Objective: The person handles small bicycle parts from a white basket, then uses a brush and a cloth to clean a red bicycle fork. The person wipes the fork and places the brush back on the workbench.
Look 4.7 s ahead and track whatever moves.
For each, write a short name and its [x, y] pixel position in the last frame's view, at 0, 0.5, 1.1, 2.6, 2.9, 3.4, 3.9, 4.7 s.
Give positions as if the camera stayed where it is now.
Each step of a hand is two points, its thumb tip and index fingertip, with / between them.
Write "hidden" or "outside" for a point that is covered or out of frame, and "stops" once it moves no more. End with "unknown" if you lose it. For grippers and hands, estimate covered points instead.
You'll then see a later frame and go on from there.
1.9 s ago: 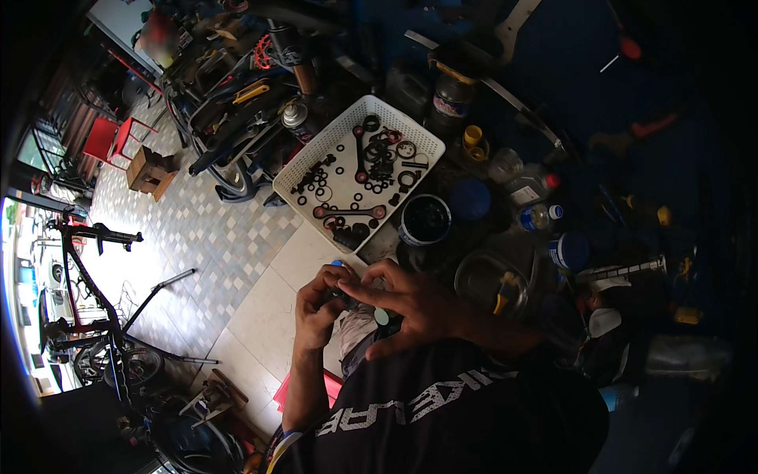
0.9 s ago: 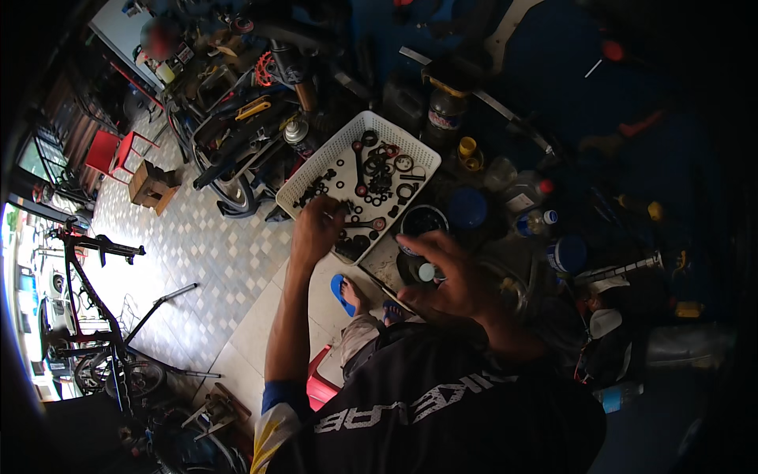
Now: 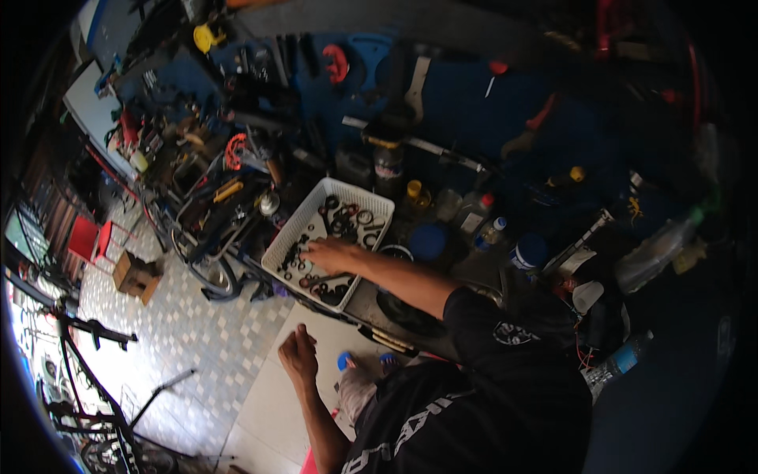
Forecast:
red bicycle fork: hidden hidden hidden [362, 405] [387, 388] [434, 380] [452, 366] [450, 374]
orange and black utility knife: hidden hidden hidden [543, 371] [543, 371] [522, 357] [558, 297] [555, 293]
left hand: [297, 323]/[311, 344] [322, 315]/[336, 332] [301, 357]/[309, 366] [383, 394]/[386, 386] [404, 365]/[407, 362] [451, 358]/[452, 355] [478, 353]/[469, 345] [483, 351]/[461, 336]
right hand: [326, 267]/[302, 255] [584, 10]/outside outside [405, 385]/[395, 366] [499, 349]/[501, 343] [517, 368]/[516, 353] [529, 322]/[520, 294] [523, 311]/[507, 299]

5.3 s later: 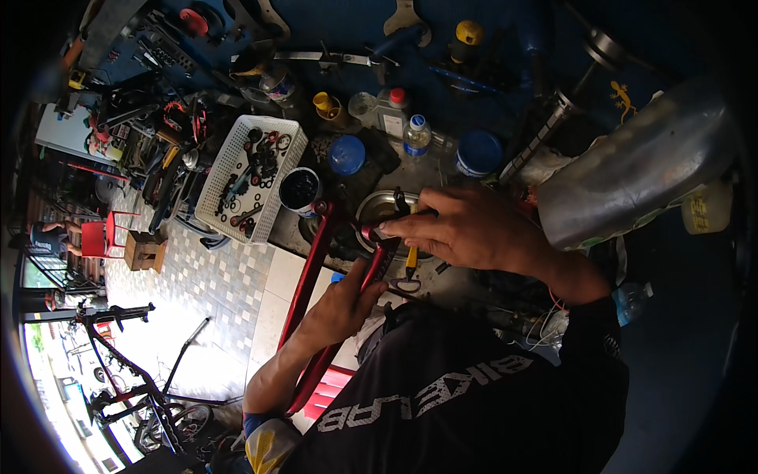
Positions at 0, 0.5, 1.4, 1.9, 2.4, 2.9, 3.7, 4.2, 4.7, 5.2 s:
red bicycle fork: [343, 315] [348, 313] [343, 301] [328, 303] [342, 294] [333, 292] [318, 293] [321, 292] [332, 296] [330, 291]
orange and black utility knife: [409, 236] [416, 227] [467, 203] [432, 227] [424, 237] [422, 234] [420, 238] [417, 237] [425, 231] [430, 236]
left hand: [382, 291]/[362, 265] [389, 290]/[373, 262] [354, 289]/[368, 286] [333, 307]/[335, 316] [397, 339]/[388, 316] [406, 340]/[396, 319] [386, 335]/[400, 315] [391, 334]/[399, 309] [408, 340]/[403, 305] [408, 338]/[400, 307]
right hand: [414, 247]/[388, 230] [421, 249]/[392, 234] [451, 220]/[451, 189] [430, 233]/[423, 217] [421, 252]/[404, 219] [422, 246]/[408, 221] [424, 248]/[409, 226] [421, 247]/[403, 225] [431, 242]/[409, 224] [433, 248]/[418, 222]

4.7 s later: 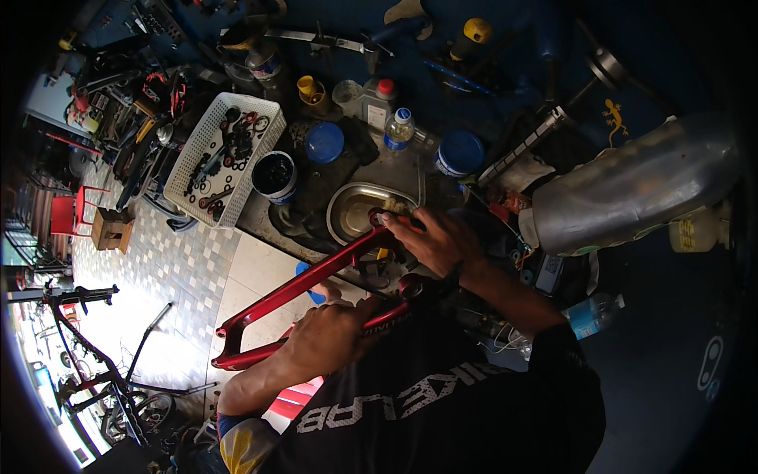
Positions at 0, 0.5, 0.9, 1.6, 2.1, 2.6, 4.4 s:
orange and black utility knife: [405, 226] [409, 232] [410, 228] [410, 225] [410, 223] [415, 223] [395, 254]
left hand: [379, 338]/[375, 302] [378, 336]/[372, 303] [373, 335]/[373, 302] [364, 329]/[376, 308] [390, 333]/[373, 307] [390, 332]/[373, 305] [260, 232]/[291, 246]
right hand: [406, 239]/[386, 219] [409, 245]/[396, 217] [408, 240]/[395, 211] [407, 238]/[395, 211] [411, 237]/[392, 215] [410, 234]/[403, 210] [393, 270]/[366, 242]

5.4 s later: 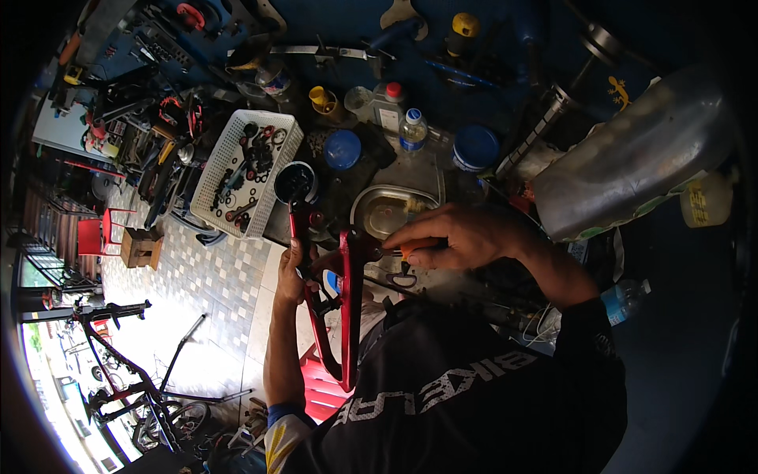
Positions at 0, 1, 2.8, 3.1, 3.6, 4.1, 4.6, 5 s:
red bicycle fork: [346, 302] [348, 295] [324, 313] [328, 312] [324, 310] [321, 312] [326, 306] [336, 303]
orange and black utility knife: [412, 249] [406, 248] [421, 214] [400, 237] [393, 233] [399, 230] [387, 233] [392, 230]
left hand: [288, 238]/[311, 262] [311, 242]/[331, 258] [289, 243]/[322, 274] [294, 239]/[325, 270] [295, 237]/[325, 269] [300, 241]/[329, 272] [302, 229]/[330, 261] [308, 228]/[334, 260]
right hand: [412, 264]/[388, 245] [398, 264]/[389, 236] [416, 233]/[400, 197] [397, 258]/[374, 224] [385, 251]/[364, 222] [390, 250]/[368, 225] [376, 249]/[361, 222] [375, 245]/[367, 223]

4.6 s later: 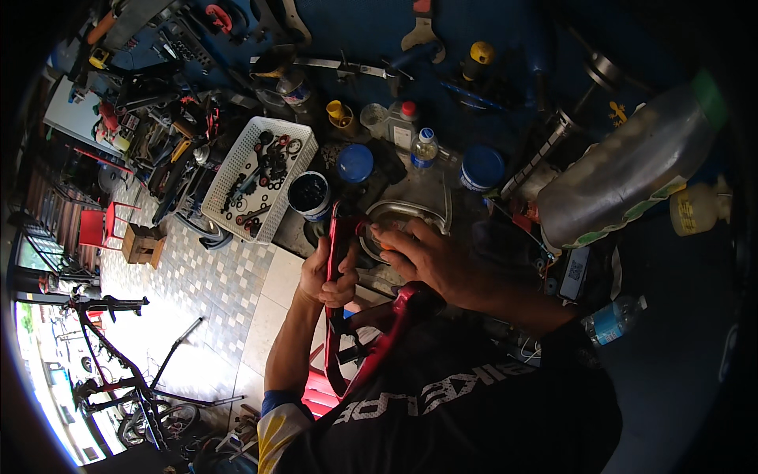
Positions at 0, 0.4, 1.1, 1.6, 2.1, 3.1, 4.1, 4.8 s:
red bicycle fork: [335, 310] [345, 308] [343, 315] [328, 319] [315, 317] [247, 307] [212, 325] [256, 332]
orange and black utility knife: [397, 245] [400, 242] [423, 237] [448, 229] [441, 294] hidden [459, 296] [459, 296]
dark plastic jug: hidden hidden hidden hidden hidden [234, 110] [220, 127] [272, 317]
left hand: [317, 235]/[341, 267] [323, 234]/[346, 267] [303, 246]/[330, 271] [267, 267]/[292, 286] [223, 285]/[246, 290] [183, 309]/[208, 303] [200, 304]/[197, 308] [312, 340]/[273, 311]
right hand: [388, 258]/[376, 231] [385, 255]/[380, 233] [418, 250]/[412, 228] [437, 236]/[440, 214] [435, 302]/[441, 286] [295, 182]/[289, 160] [236, 111]/[226, 95] [288, 319]/[244, 297]

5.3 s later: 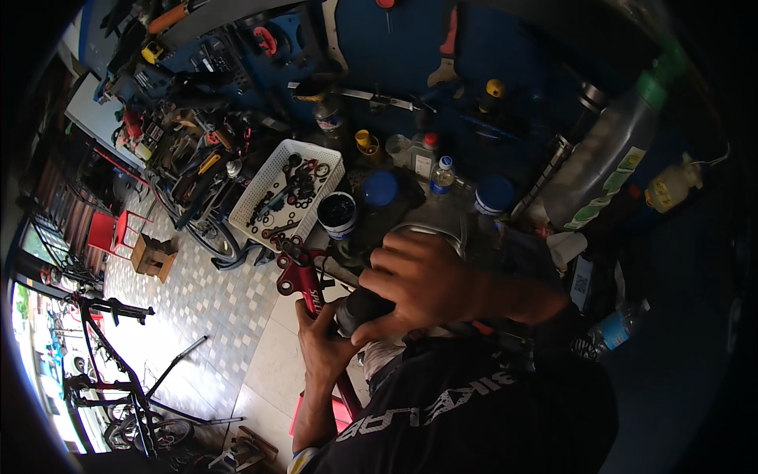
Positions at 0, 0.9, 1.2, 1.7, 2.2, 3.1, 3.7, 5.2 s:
red bicycle fork: [322, 326] [340, 303] [339, 304] [353, 292] [339, 307] [332, 330] stops
dark plastic jug: [367, 310] [386, 283] [385, 283] [411, 265] [458, 240] [469, 257] stops
left hand: [370, 332]/[341, 306] [389, 305]/[363, 285] [391, 305]/[360, 282] [407, 302]/[376, 266] [330, 295]/[329, 286] [325, 323]/[322, 318] [327, 324]/[324, 319] [325, 327]/[323, 325]
right hand: [366, 338]/[384, 282] [396, 301]/[388, 259] [416, 271]/[399, 261] [430, 271]/[433, 239] [455, 227]/[477, 217] [452, 242]/[464, 230] [451, 244]/[469, 233] [443, 245]/[461, 234]

